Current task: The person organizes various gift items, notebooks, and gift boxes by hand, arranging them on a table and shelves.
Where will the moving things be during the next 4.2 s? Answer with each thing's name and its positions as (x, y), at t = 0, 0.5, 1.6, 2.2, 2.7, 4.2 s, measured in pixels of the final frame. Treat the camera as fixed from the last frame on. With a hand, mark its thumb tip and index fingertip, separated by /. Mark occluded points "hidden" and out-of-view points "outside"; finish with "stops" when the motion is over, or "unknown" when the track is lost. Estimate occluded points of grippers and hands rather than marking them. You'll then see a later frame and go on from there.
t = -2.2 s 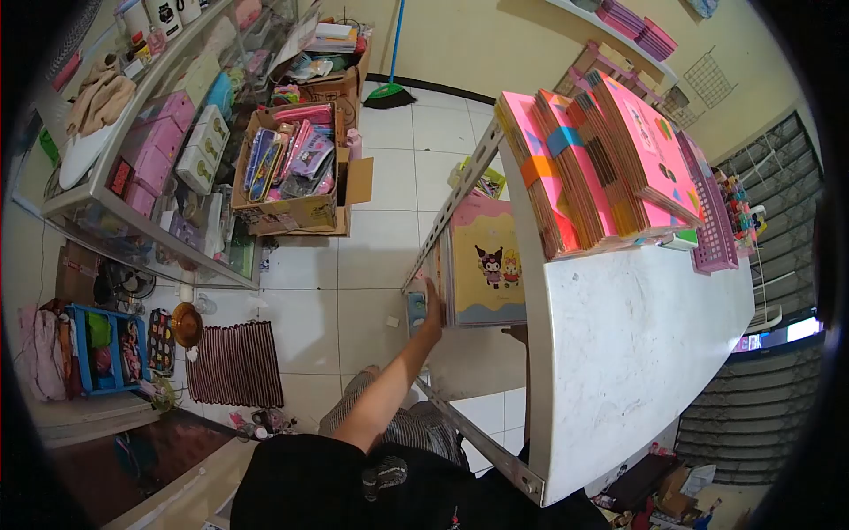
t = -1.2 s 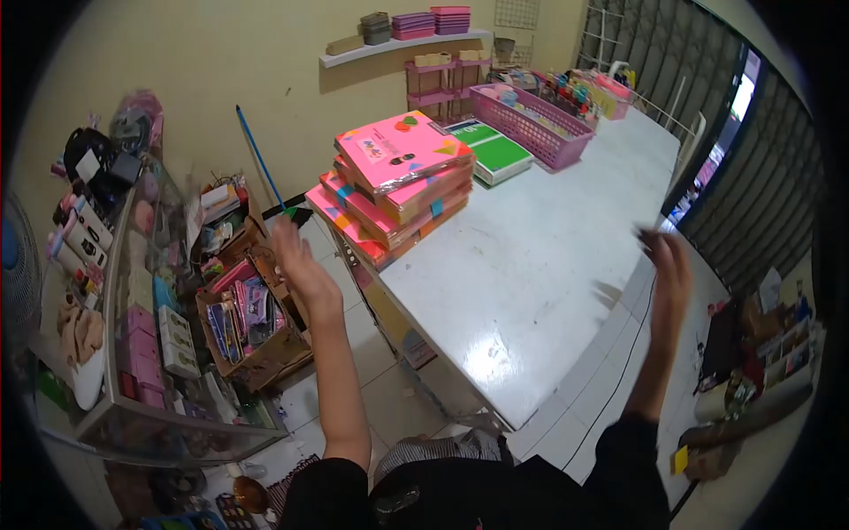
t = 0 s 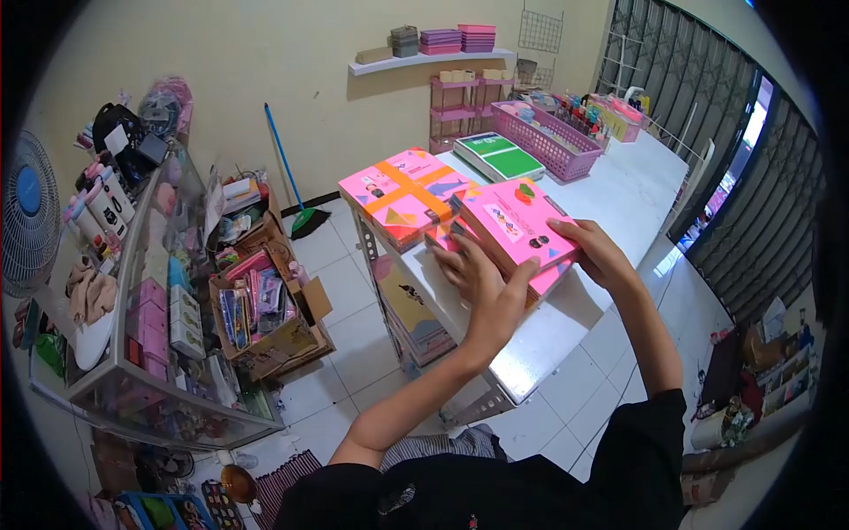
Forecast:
pink paper bundle with orange band: (406, 191) (410, 192) (313, 343) (417, 405) (444, 396) (467, 381)
pink paper bundle with blue band: (499, 266) (491, 283) stops
loose stack of pink origami paper packs: (541, 276) (524, 277) stops
left hand: (532, 257)/(447, 236) (358, 190)/(356, 197) (266, 377)/(276, 356) (385, 418)/(377, 406) (415, 417)/(407, 397) (451, 400)/(436, 389)
right hand: (553, 219)/(544, 234) (450, 162)/(465, 155) (689, 414)/(664, 410) (451, 378)/(446, 380) (469, 392)/(459, 378) (492, 368)/(492, 360)

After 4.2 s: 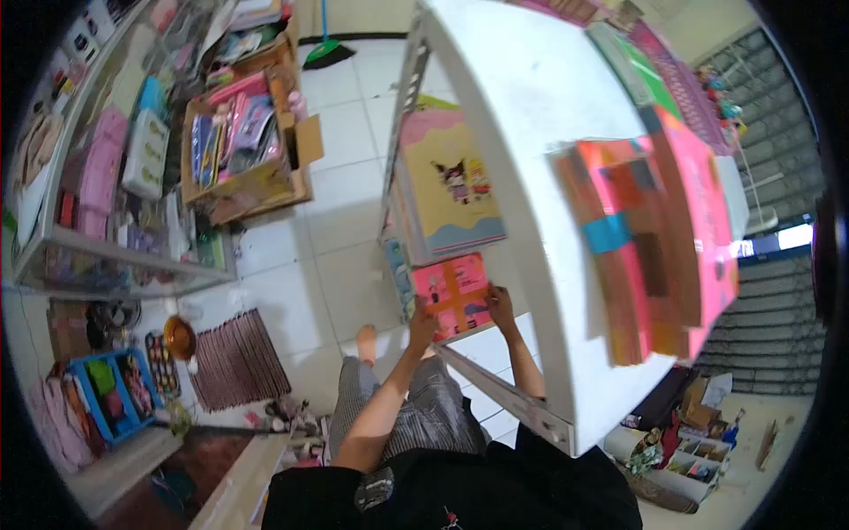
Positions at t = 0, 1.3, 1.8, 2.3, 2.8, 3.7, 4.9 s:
pink paper bundle with blue band: (612, 252) (612, 252) (612, 229) (638, 255) (365, 191) (327, 369) (465, 300)
neat stack of pink origami paper packs: (696, 225) (718, 275) (716, 274) (720, 285) (710, 270) (699, 275) (699, 275)
loose stack of pink origami paper packs: (658, 272) (664, 294) (662, 292) (671, 302) (660, 291) stops
left hand: (431, 314)/(417, 295) (723, 267)/(706, 175) (617, 139)/(555, 126) (676, 196)/(610, 190) (178, 158)/(236, 141) (220, 372)/(238, 316) (477, 296)/(477, 270)
right hand: (487, 293)/(490, 283) (739, 303)/(738, 265) (733, 304)/(719, 277) (733, 310)/(720, 283) (733, 289)/(721, 271) (402, 471)/(509, 365) (496, 308)/(491, 303)

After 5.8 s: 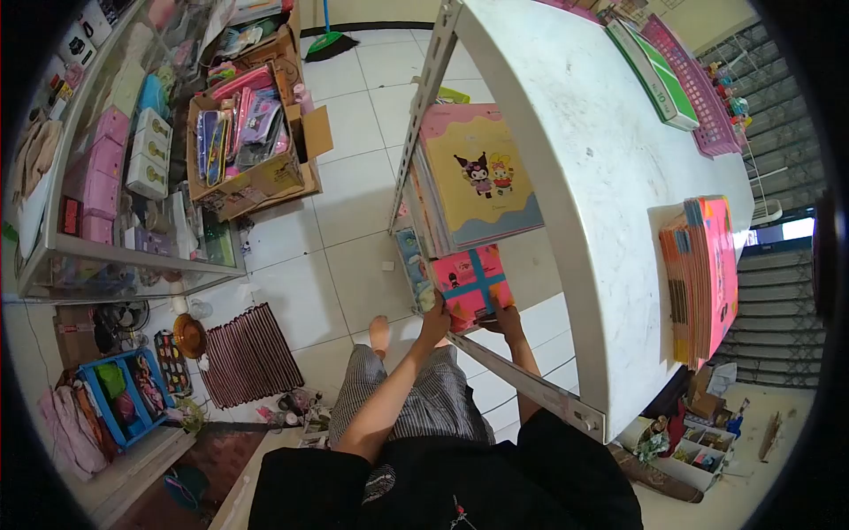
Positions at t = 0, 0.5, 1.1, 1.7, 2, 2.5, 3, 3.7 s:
pink paper bundle with blue band: (472, 285) (478, 308) stops
neat stack of pink origami paper packs: (716, 272) (716, 272) (693, 255) (735, 309) (754, 291) (757, 307) (729, 402) (654, 420)
left hand: (448, 306)/(435, 284) (430, 306)/(432, 313) (719, 196)/(692, 187) (789, 312)/(793, 246) unknown
right hand: (490, 288)/(482, 294) (647, 337)/(644, 335) (754, 328)/(744, 299) (750, 344)/(760, 325) (763, 315)/(762, 292) (775, 336)/(788, 304) (744, 395)/(756, 350) (663, 413)/(667, 383)

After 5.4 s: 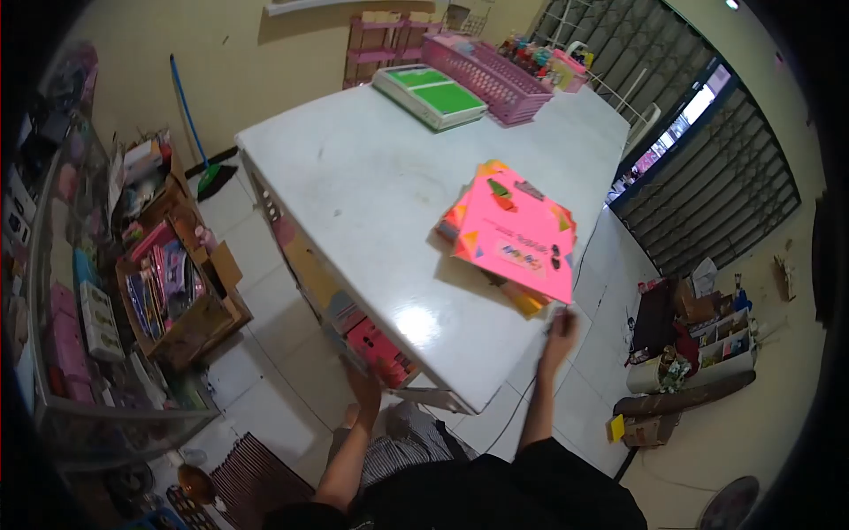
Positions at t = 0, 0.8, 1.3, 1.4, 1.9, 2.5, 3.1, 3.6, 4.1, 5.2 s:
loose stack of pink origami paper packs: (513, 235) (527, 234) (569, 243) (576, 248) (611, 288) (419, 338) (386, 341) (394, 340) (392, 341) (434, 343)
left hand: (367, 360)/(345, 352) (546, 256)/(441, 215) (553, 253)/(512, 167) (558, 266)/(509, 166) (485, 333)/(388, 173) (342, 368)/(353, 367) (352, 344)/(358, 339) (359, 351)/(372, 345) (370, 344)/(369, 339) (296, 355)/(293, 343)
right hand: (554, 324)/(552, 320) (528, 179)/(537, 215) (579, 236)/(579, 196) (579, 252)/(586, 196) (615, 330)/(616, 298) (437, 346)/(427, 338) (405, 350)/(404, 355) (418, 322)/(431, 311) (420, 301)/(417, 300) (496, 328)/(497, 324)

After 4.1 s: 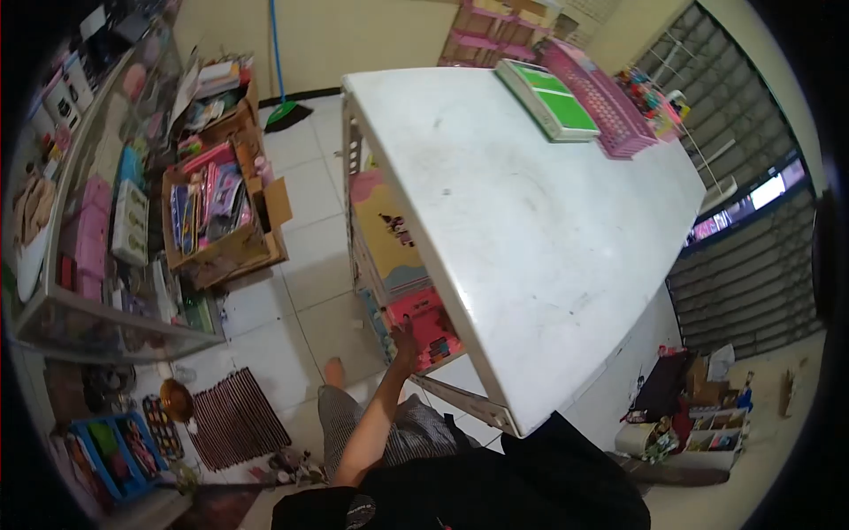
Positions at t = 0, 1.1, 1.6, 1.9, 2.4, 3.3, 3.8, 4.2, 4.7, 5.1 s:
loose stack of pink origami paper packs: (424, 326) (487, 342) stops
green and white box: (547, 99) (547, 99) (547, 99) (544, 99) (579, 154) (628, 374) (512, 337) (481, 316) (459, 330) (475, 320)
left hand: (402, 323)/(401, 317) (330, 314)/(330, 301) (369, 216)/(368, 172) (378, 156)/(388, 129) (537, 121)/(495, 164) (624, 394)/(595, 365) (525, 366)/(498, 361) (460, 377)/(446, 374) (454, 344)/(461, 336) (470, 351)/(469, 344)
right hand: (468, 297)/(464, 295) (532, 347)/(533, 343) (555, 147)/(591, 119) (542, 134)/(582, 111) (625, 197)/(620, 159) (660, 384)/(655, 327) (536, 340)/(525, 327) (500, 307)/(491, 291) (468, 311)/(470, 300) (483, 321)/(483, 311)

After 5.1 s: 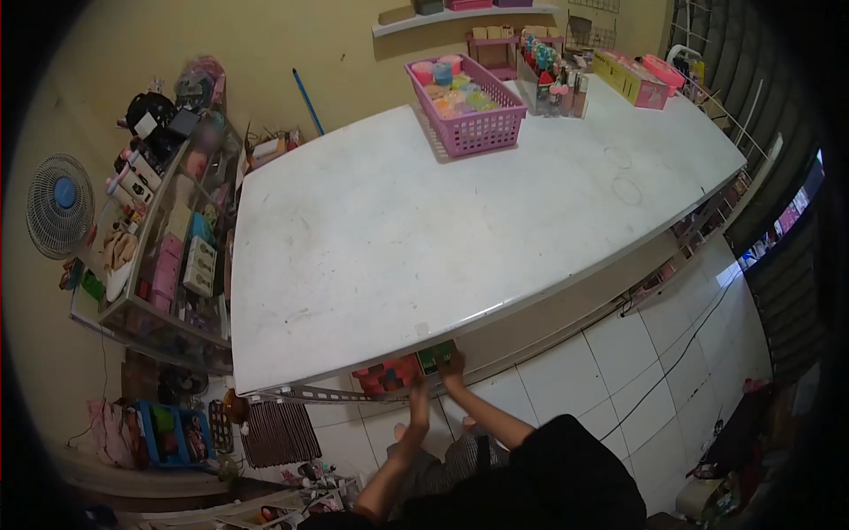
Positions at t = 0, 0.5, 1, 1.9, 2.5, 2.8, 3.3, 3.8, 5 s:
purple basket of small colorful jars: (463, 103) (463, 103) (463, 103) (463, 103) (459, 102) (460, 99) (455, 103) (473, 126) (700, 298)
left hand: (411, 381)/(418, 377) (494, 427)/(492, 397) (528, 438)/(545, 410) (477, 415)/(470, 393) (449, 421)/(437, 407) (442, 423)/(431, 411) (457, 426)/(451, 410) (448, 400)/(494, 356) (751, 362)/(729, 292)
right hand: (437, 355)/(442, 346) (535, 326)/(515, 339) (549, 373)/(515, 380) unknown

